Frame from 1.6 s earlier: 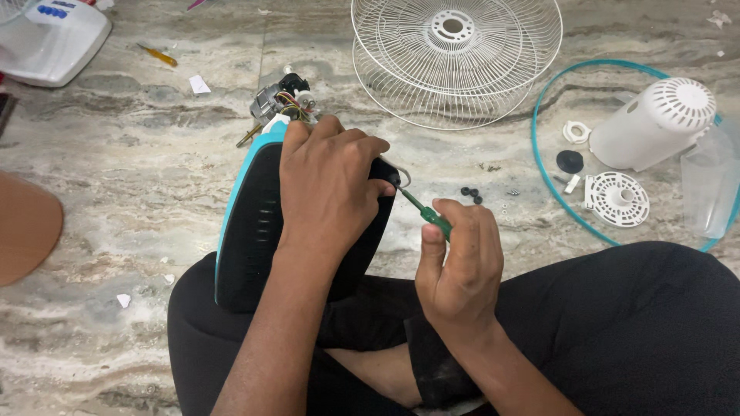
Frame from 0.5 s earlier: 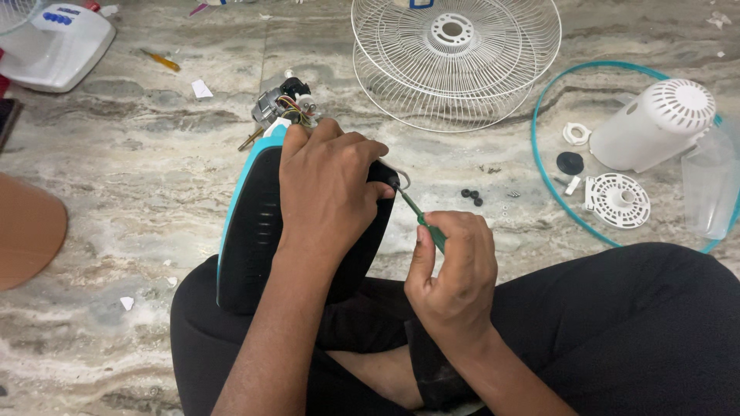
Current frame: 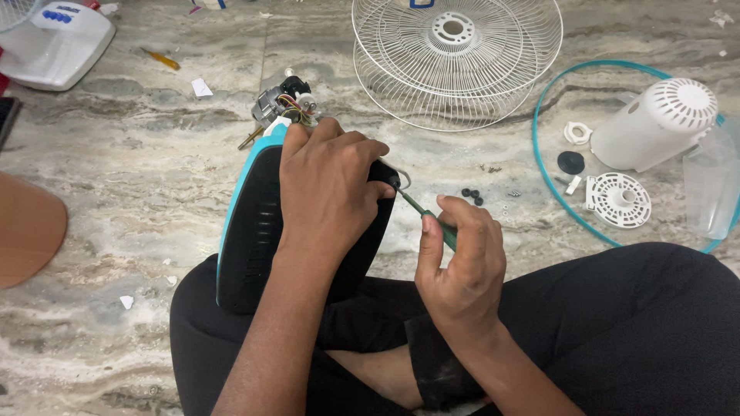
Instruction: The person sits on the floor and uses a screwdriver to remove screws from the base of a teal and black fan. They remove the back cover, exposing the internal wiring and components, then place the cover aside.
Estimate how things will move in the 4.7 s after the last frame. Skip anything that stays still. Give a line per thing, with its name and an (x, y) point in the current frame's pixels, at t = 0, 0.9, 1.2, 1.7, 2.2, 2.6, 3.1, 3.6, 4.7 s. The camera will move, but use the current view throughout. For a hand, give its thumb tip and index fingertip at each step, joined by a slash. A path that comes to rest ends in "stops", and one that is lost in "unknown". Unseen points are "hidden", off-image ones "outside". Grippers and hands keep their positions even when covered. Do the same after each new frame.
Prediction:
green screwdriver: (429, 217) (428, 215) (426, 215) (425, 214) (433, 224) (467, 219) (436, 208) (435, 214) (438, 216)
left hand: (387, 189)/(381, 155) (389, 187)/(382, 154) (388, 187)/(382, 156) (387, 186)/(381, 155) (388, 188)/(383, 155) (380, 181)/(386, 156) (382, 172)/(392, 139) (383, 173)/(391, 148) (383, 177)/(390, 159)
right hand: (427, 218)/(441, 201) (420, 225)/(428, 208) (418, 223)/(425, 221) (403, 235)/(418, 219) (424, 224)/(438, 220) (436, 207)/(451, 179) (396, 193)/(407, 182) (400, 196)/(406, 184) (397, 202)/(410, 180)

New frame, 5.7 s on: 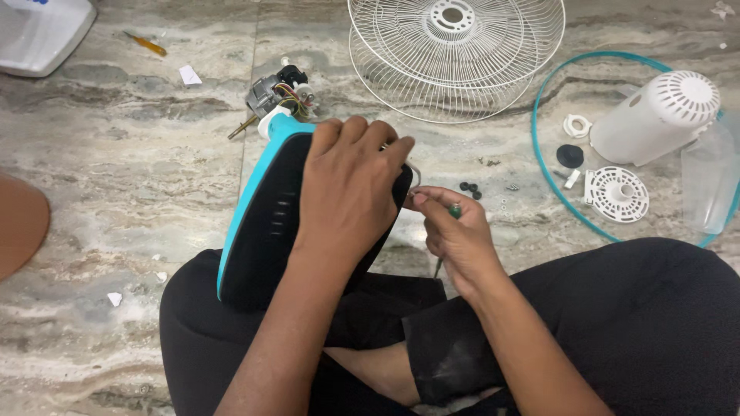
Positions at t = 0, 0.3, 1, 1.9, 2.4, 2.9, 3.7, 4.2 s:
teal and black fan base with stand and motor: (277, 199) (309, 197) (345, 192) (363, 187) stops
green screwdriver: (449, 233) (494, 231) (488, 227) (502, 209) (480, 206) (483, 204) (477, 205) (582, 131)
small black rubber foot: (415, 195) (462, 189) (464, 189) (466, 195) (450, 198) (445, 197) (448, 198) (461, 202)
left hand: (400, 179)/(405, 142) (427, 181)/(419, 180) (435, 199)/(425, 195) (441, 189)/(449, 186) (443, 203)/(451, 206) (442, 202)/(452, 208) (445, 198)/(455, 202) (457, 205)/(462, 211)
right hand: (420, 196)/(412, 193) (481, 187)/(474, 186) (464, 182)/(472, 174) (463, 210)/(466, 192) (448, 206)/(455, 195) (447, 205)/(453, 192) (456, 200)/(456, 194) (545, 154)/(548, 150)

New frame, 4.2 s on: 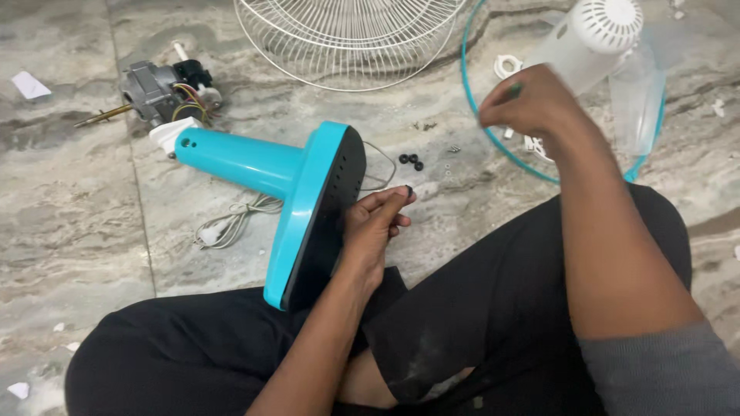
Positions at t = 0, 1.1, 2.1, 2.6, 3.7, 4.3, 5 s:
green screwdriver: (515, 91) (486, 127) (468, 131) (447, 159) (437, 166) (447, 157) (444, 176)
right hand: (482, 120)/(484, 114) (467, 150)/(467, 144) (452, 102)/(445, 112) (454, 133)/(450, 150) (426, 146)/(433, 164) (446, 125)/(450, 151) (430, 178)/(431, 177)

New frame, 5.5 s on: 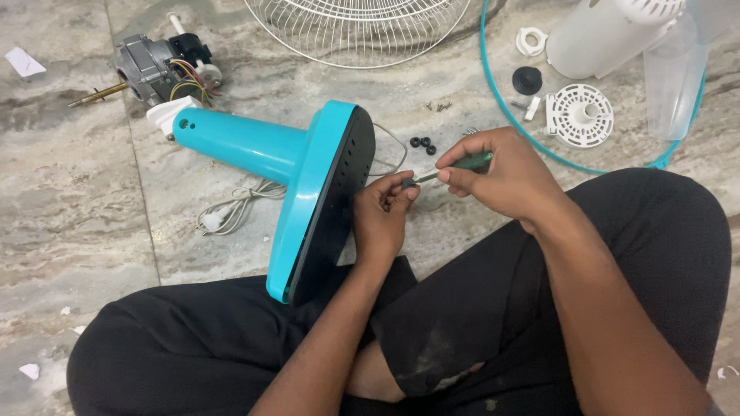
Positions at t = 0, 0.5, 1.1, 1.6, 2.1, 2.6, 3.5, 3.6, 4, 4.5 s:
green screwdriver: (456, 168) (457, 169) (456, 169) (450, 168) (435, 181) (436, 181) (428, 185) (426, 186) (428, 183) (444, 142)
small black rubber foot: (408, 183) (409, 185) (408, 186) (406, 187) (409, 198) (403, 199) (400, 199) (400, 199) (399, 201) (405, 184)
left hand: (417, 190)/(412, 174) (418, 191)/(413, 177) (418, 190)/(414, 177) (412, 191)/(410, 180) (415, 210)/(410, 193) (404, 208)/(400, 193) (396, 196)/(393, 201) (397, 199)/(397, 193) (399, 205)/(398, 190) (396, 180)/(418, 188)
right hand: (439, 175)/(441, 169) (445, 178)/(444, 169) (445, 178)/(444, 170) (437, 176)/(436, 170) (428, 189)/(427, 181) (430, 193)/(431, 183) (427, 187)/(427, 182) (425, 187)/(425, 183) (432, 183)/(431, 175) (426, 134)/(435, 141)

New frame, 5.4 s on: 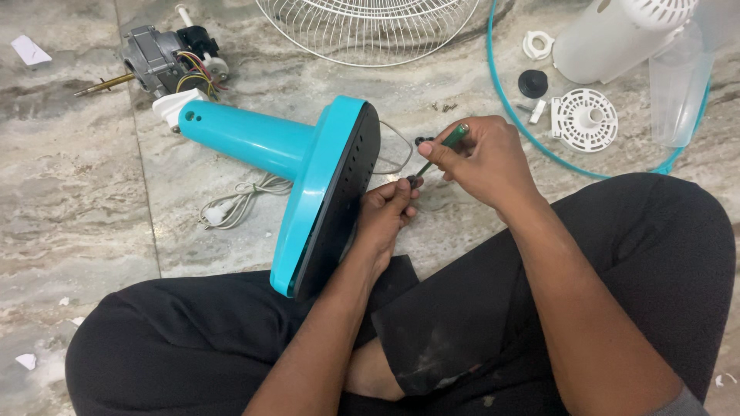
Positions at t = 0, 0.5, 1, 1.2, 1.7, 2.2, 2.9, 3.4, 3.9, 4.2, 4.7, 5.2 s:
green screwdriver: (443, 148) (474, 115) (472, 124) (470, 118) (453, 128) (445, 151) (447, 153) (446, 154) (445, 157) (443, 158) (436, 162) (423, 169)
small black rubber foot: (413, 181) (412, 178) (413, 177) (415, 178) (417, 181) (412, 187) (410, 189) (411, 188) (410, 190) (410, 191) (411, 196) (406, 197)
left hand: (409, 177)/(425, 184) (409, 176)/(424, 183) (411, 180)/(418, 177) (411, 181)/(418, 182) (417, 183)/(419, 180) (415, 196)/(415, 176) (411, 195)/(414, 178) (412, 196)/(413, 179) (411, 196)/(412, 182) (410, 197)/(410, 182) (409, 201)/(412, 187) (403, 202)/(405, 190)
right hand: (420, 150)/(433, 152) (445, 116)/(455, 138) (451, 130)/(453, 134) (449, 123)/(448, 132) (450, 104)/(449, 114) (440, 138)/(441, 143) (447, 134)/(449, 142) (445, 136)/(446, 143) (442, 140)/(443, 150) (439, 142)/(440, 151) (429, 149)/(432, 153) (415, 163)/(420, 165)

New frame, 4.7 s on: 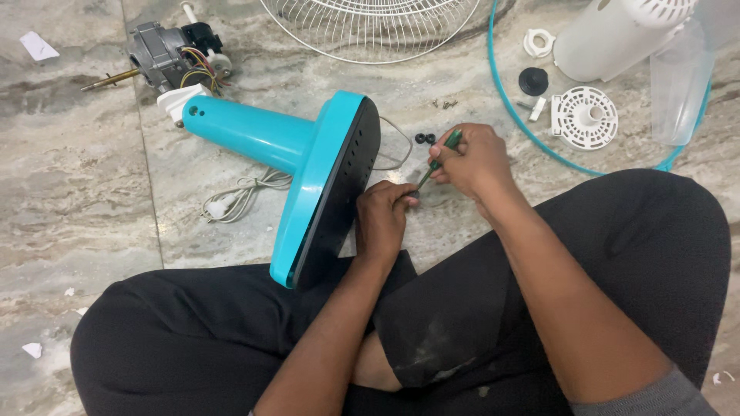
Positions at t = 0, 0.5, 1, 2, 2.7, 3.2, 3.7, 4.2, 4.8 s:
green screwdriver: (438, 161) (425, 168) (447, 142) (438, 150) (448, 160) (448, 172) (448, 168) (447, 161) (452, 162)
small black rubber foot: (413, 194) (408, 196) (416, 190) (411, 182) (404, 176) stops
left hand: (410, 200)/(414, 185) (405, 200)/(407, 188) (415, 191)/(420, 193) (411, 181)/(416, 186) (401, 178)/(408, 181) (400, 177)/(406, 179) (400, 173)/(405, 175) (392, 164)/(410, 165) (393, 166)/(408, 166)
right hand: (432, 148)/(435, 152) (417, 161)/(422, 164) (444, 119)/(449, 130) (430, 130)/(436, 138) (456, 148)/(453, 148) (460, 165)/(460, 160) (462, 159)/(462, 155) (455, 145)/(454, 150) (463, 150)/(463, 150)

